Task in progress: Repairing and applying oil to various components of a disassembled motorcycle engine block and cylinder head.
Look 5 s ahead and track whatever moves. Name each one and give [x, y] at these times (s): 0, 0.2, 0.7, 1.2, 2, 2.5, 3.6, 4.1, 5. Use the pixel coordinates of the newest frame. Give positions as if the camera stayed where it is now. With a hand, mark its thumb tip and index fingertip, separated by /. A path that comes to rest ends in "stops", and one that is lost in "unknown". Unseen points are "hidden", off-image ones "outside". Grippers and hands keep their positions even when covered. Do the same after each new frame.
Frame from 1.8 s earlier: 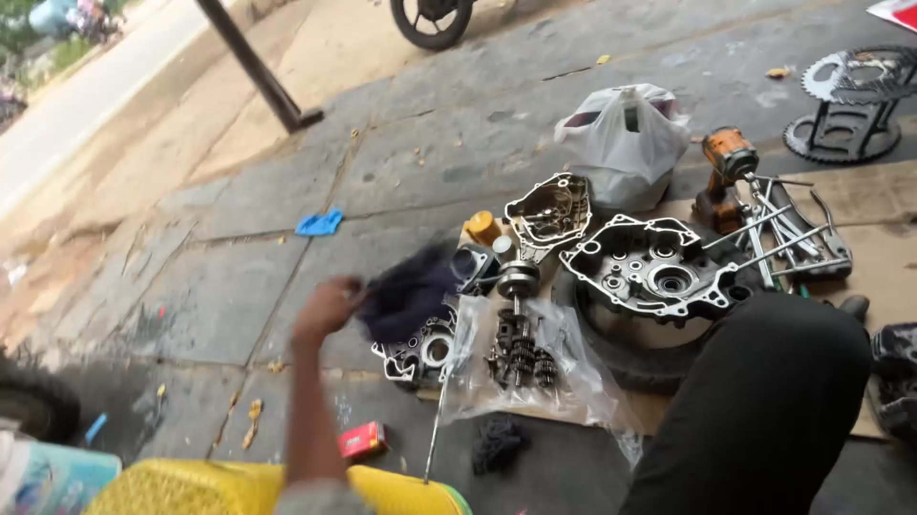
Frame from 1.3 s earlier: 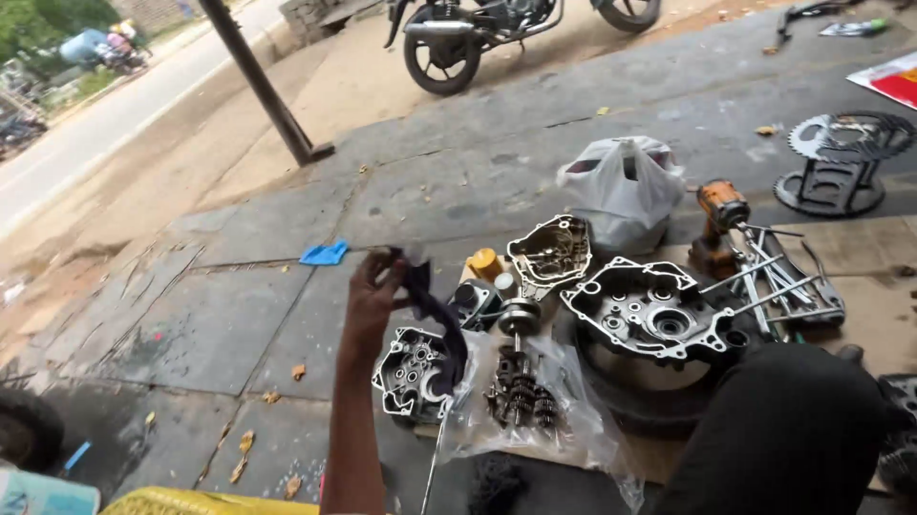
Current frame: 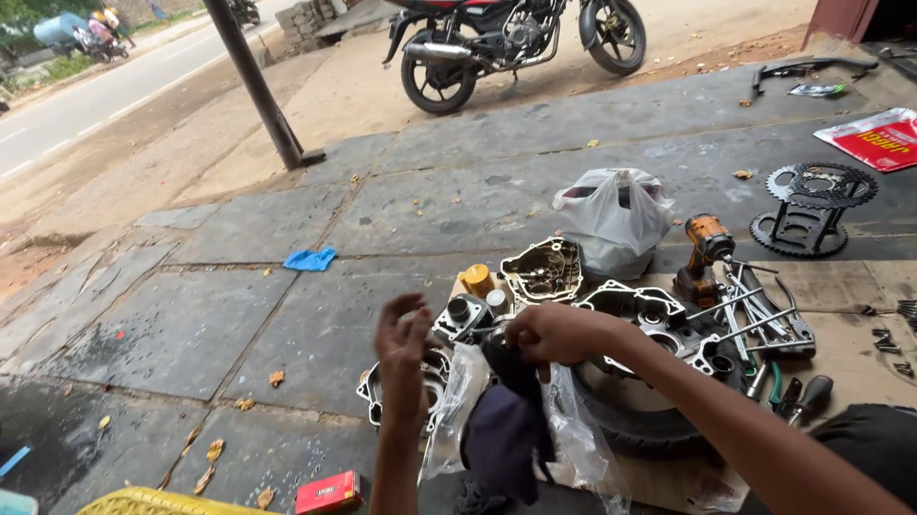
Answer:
dark blue rag: [506, 422] [558, 301] [548, 324] [607, 425] [822, 422] outside [805, 417] [822, 429] [741, 432]
black cylinder head: [886, 457] [886, 457] [886, 457] [886, 457] [886, 457] [886, 457] [886, 457] [885, 467] [882, 496]
left hand: [430, 318]/[426, 304] [397, 370]/[389, 358] [415, 399]/[401, 380] [571, 400]/[551, 380] [828, 408]/[841, 422] [886, 434]/[864, 417] [810, 411]/[807, 398] [809, 382]/[795, 391] [723, 412]/[707, 415]
right hand: [522, 344]/[509, 343] [534, 286]/[527, 284] [563, 313]/[566, 314] [616, 306]/[608, 306] [842, 432]/[836, 431] outside [805, 428]/[804, 425] [911, 445]/outside outside

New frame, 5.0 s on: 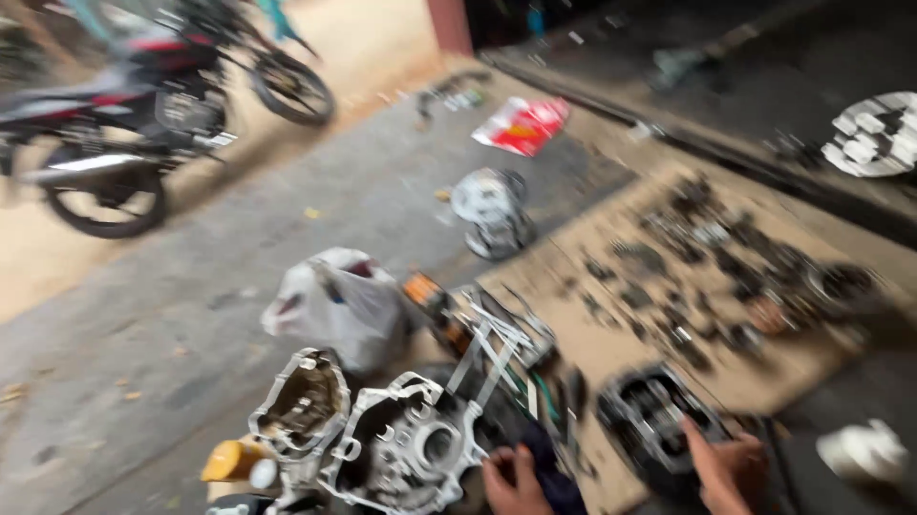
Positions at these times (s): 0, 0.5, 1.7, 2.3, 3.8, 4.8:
dark blue rag: [545, 461] [558, 490] [544, 476] [540, 489] [564, 494] outside
black cylinder head: [659, 422] [651, 408] [634, 421] [633, 419] [641, 417] [641, 417]
left hand: [522, 450]/[513, 462] [514, 444]/[516, 451] [506, 447]/[507, 458] [491, 452]/[495, 465] [516, 444]/[520, 453] [380, 377]/[375, 358]
right hand: [682, 425]/[746, 444] [680, 411]/[684, 424] [632, 389]/[612, 371] [623, 364]/[609, 340] [655, 446]/[654, 465] outside/[686, 513]

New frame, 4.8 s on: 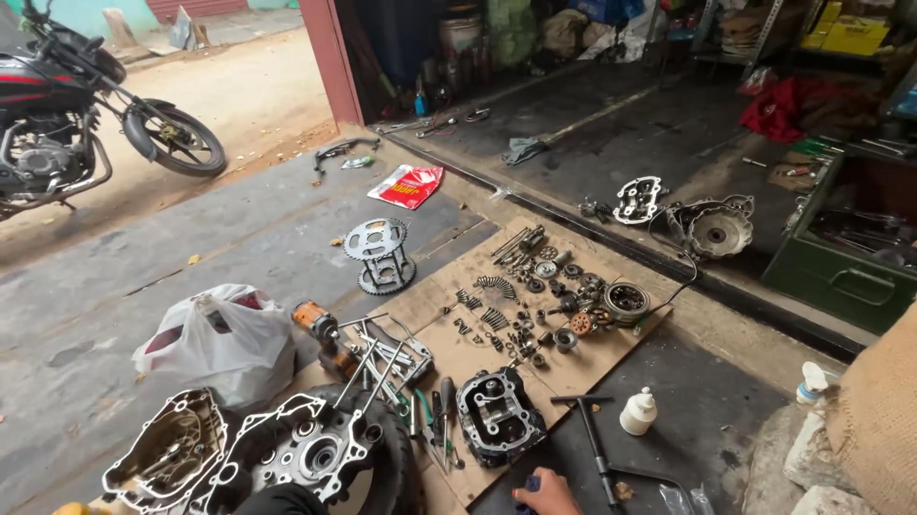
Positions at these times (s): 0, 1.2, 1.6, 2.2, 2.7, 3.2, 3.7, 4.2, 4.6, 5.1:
dark blue rag: [529, 494] hidden [529, 504] [519, 422] [510, 413] [521, 416] [510, 410] hidden hidden hidden

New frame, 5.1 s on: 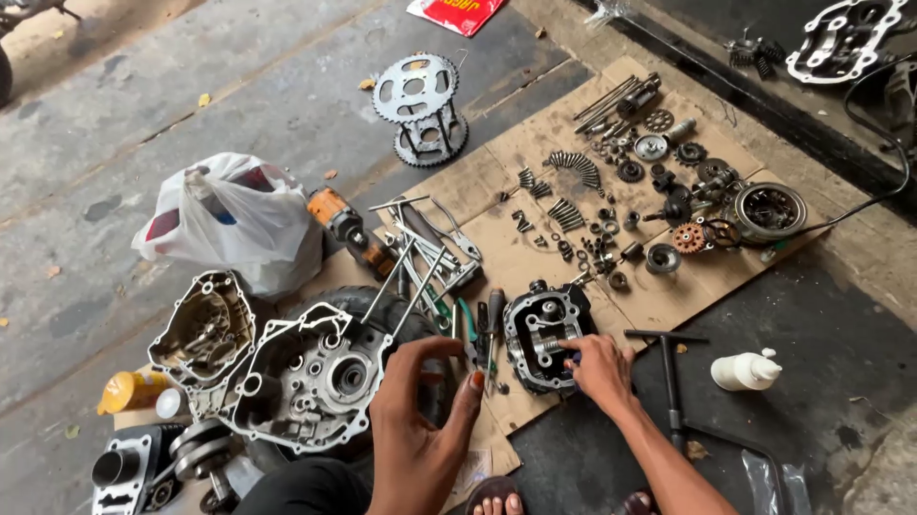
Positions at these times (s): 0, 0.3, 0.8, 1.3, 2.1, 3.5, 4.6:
dark blue rag: hidden hidden [584, 501] outside outside stops
white oil bottle: [745, 372] [745, 372] [745, 372] [745, 372] [767, 383] [832, 334] [699, 432]
left hand: [476, 376]/[456, 350] [471, 366]/[454, 337] [436, 374]/[417, 357] [494, 425]/[468, 395] [489, 435]/[472, 409] [531, 329]/[537, 322] [591, 442]/[593, 411]
right hand: [568, 362]/[563, 342] [572, 356]/[567, 337] [584, 427]/[585, 426] outside/[499, 476] [730, 381]/[792, 377] [804, 373]/[848, 319] [720, 468]/[732, 398]

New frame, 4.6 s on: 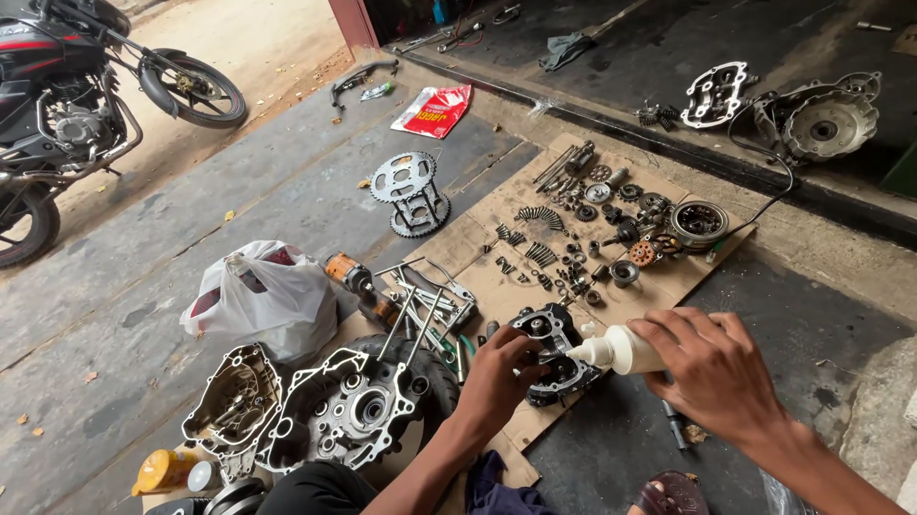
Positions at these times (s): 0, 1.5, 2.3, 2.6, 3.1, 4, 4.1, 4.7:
dark blue rag: [499, 489] [499, 489] [499, 489] [499, 489] [499, 489] [499, 489] [499, 489] [474, 504]
white oil bottle: [623, 349] [613, 354] [612, 353] [614, 355] [614, 352] [619, 404] [613, 427] [581, 427]
thin metal rod: hidden hidden hidden hidden hidden [521, 307] [518, 304] [500, 302]
left hand: [546, 371]/[544, 348] [559, 382]/[555, 356] [557, 380]/[551, 354] [558, 376]/[551, 350] [559, 375]/[553, 351] [511, 326]/[501, 314] [507, 323]/[495, 309] [498, 315]/[484, 301]
right hand: [650, 380]/[638, 317] [644, 376]/[616, 336] [644, 379]/[618, 337] [647, 387]/[623, 335] [652, 387]/[629, 333] [615, 425]/[632, 390] [608, 444]/[625, 412] [497, 477]/[500, 466]

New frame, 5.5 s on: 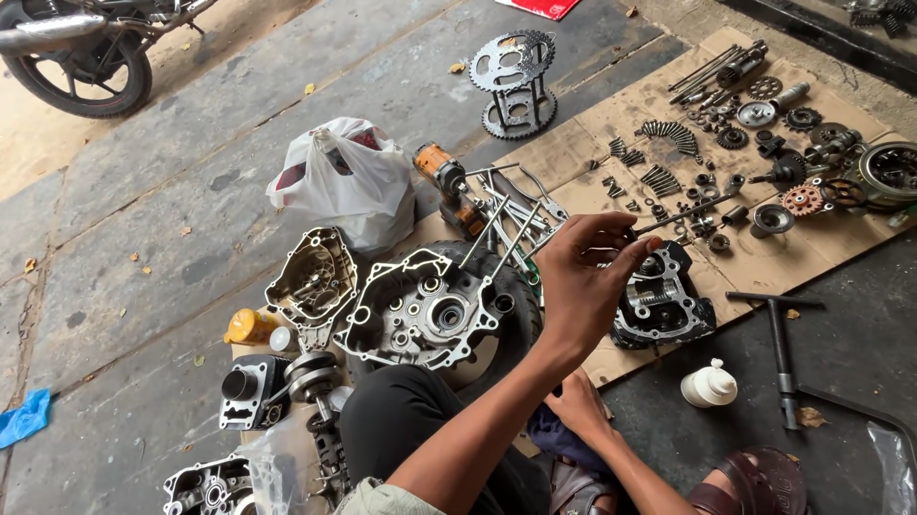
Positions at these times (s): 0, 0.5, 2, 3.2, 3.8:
dark blue rag: [562, 436] [566, 435] [585, 447] stops
white oil bottle: [708, 386] [708, 386] [708, 386] [719, 399] outside
thin metal rod: [676, 216] [677, 219] [691, 230] [677, 236] [680, 265]
left hand: [654, 243]/[637, 221] [655, 245]/[639, 224] [662, 252]/[644, 233] [658, 257]/[640, 240] [664, 281]/[656, 259]
right hand: [539, 386]/[551, 370] [543, 391]/[556, 365] [659, 320]/[672, 313] [704, 420]/[701, 364] [798, 321]/[853, 250]

